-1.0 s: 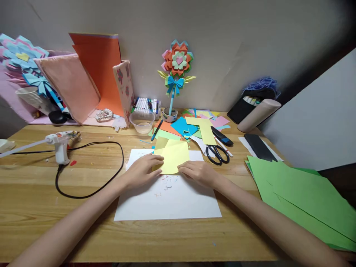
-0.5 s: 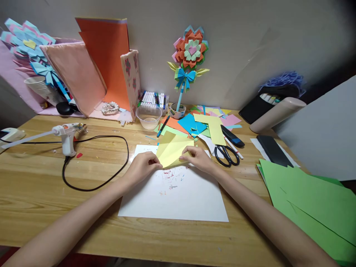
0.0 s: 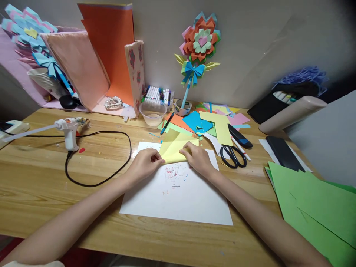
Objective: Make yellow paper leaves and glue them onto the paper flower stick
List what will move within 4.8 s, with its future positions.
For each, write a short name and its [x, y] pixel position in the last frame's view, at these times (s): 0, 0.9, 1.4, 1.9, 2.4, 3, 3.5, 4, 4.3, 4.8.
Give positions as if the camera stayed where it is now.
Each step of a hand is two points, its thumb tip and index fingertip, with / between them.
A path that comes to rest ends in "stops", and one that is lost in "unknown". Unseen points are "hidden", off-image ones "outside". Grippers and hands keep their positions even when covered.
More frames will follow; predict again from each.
left hand: [164, 161]/[161, 163] [164, 161]/[160, 161] [160, 164]/[160, 160] [166, 173]/[173, 161] [164, 180]/[169, 165] [155, 181]/[160, 167] [158, 183]/[158, 171] [157, 181]/[158, 170] [158, 182]/[159, 169] [157, 183]/[161, 168]
right hand: [182, 151]/[184, 152] [181, 149]/[183, 152] [180, 150]/[183, 152] [181, 149]/[182, 152] [175, 170]/[166, 163] [190, 170]/[182, 161] [189, 163]/[186, 160] [161, 169]/[166, 169] [170, 168]/[173, 167] [194, 163]/[199, 162]

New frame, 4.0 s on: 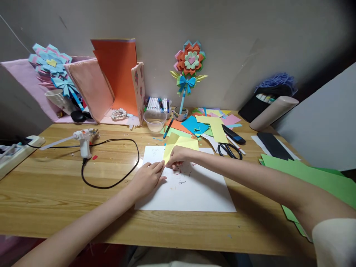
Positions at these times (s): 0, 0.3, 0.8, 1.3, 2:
left hand: [166, 178]/[165, 169] [166, 179]/[166, 168] [166, 180]/[168, 167] [182, 161]/[180, 153] [175, 167]/[188, 171]
right hand: [168, 168]/[173, 167] [175, 166]/[178, 165] [197, 160]/[201, 159] [204, 146]/[200, 146] [195, 164]/[190, 163]

